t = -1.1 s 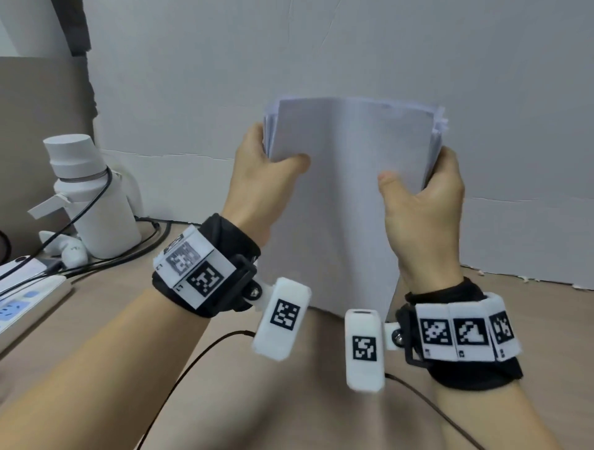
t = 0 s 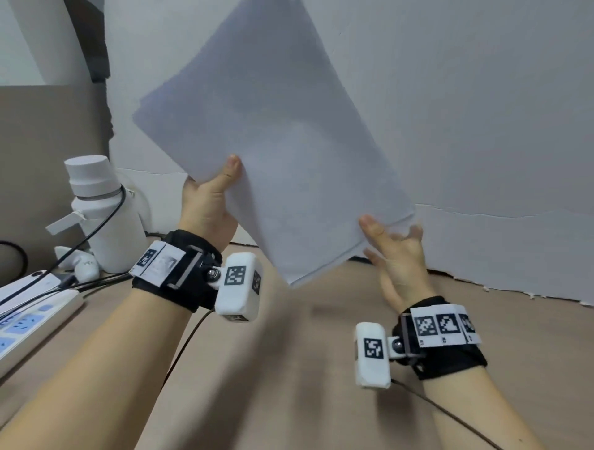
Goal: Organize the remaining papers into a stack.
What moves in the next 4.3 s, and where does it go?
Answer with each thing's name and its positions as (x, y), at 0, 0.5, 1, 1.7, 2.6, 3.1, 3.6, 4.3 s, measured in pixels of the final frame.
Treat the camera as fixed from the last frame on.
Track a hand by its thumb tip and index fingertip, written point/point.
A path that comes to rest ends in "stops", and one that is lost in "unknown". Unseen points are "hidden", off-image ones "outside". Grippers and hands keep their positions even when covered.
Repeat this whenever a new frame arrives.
stack of white paper: (274, 144) (313, 198) (308, 265) (318, 257) (325, 259) (328, 261) (327, 254) (350, 208)
left hand: (242, 164)/(232, 154) (217, 204)/(218, 192) (241, 236)/(239, 214) (268, 249)/(252, 220) (260, 246)/(257, 220) (266, 260)/(268, 235) (267, 244)/(260, 227) (278, 154)/(265, 141)
right hand: (358, 220)/(394, 210) (377, 217)/(380, 209) (371, 258)/(371, 240) (380, 252)/(382, 236) (385, 252)/(384, 237) (386, 254)/(388, 237) (385, 257)/(388, 242) (436, 255)/(434, 262)

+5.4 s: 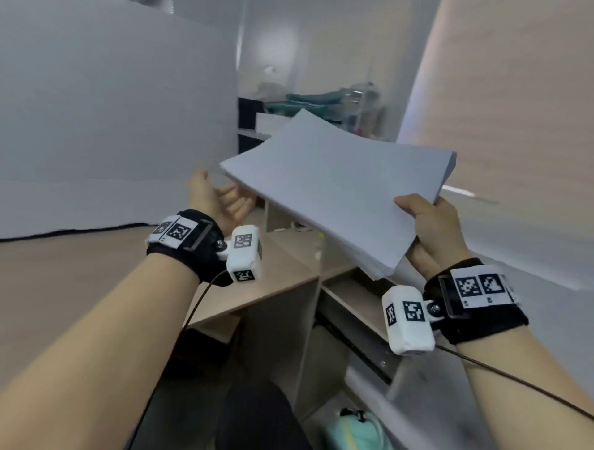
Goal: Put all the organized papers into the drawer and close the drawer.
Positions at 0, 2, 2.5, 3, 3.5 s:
stack of white paper: (345, 186) (379, 303) (379, 303) (379, 303) hidden
beige wooden drawer: (357, 320) (357, 320) (381, 321) (361, 300) (343, 289)
left hand: (211, 170)/(240, 183) (344, 296)/(346, 304) (345, 217)/(328, 215) (342, 224)/(343, 219) (342, 225)/(341, 219)
right hand: (395, 200)/(397, 189) (415, 285)/(421, 296) (430, 290)/(438, 307) (393, 269)/(392, 279) (367, 253)/(368, 261)

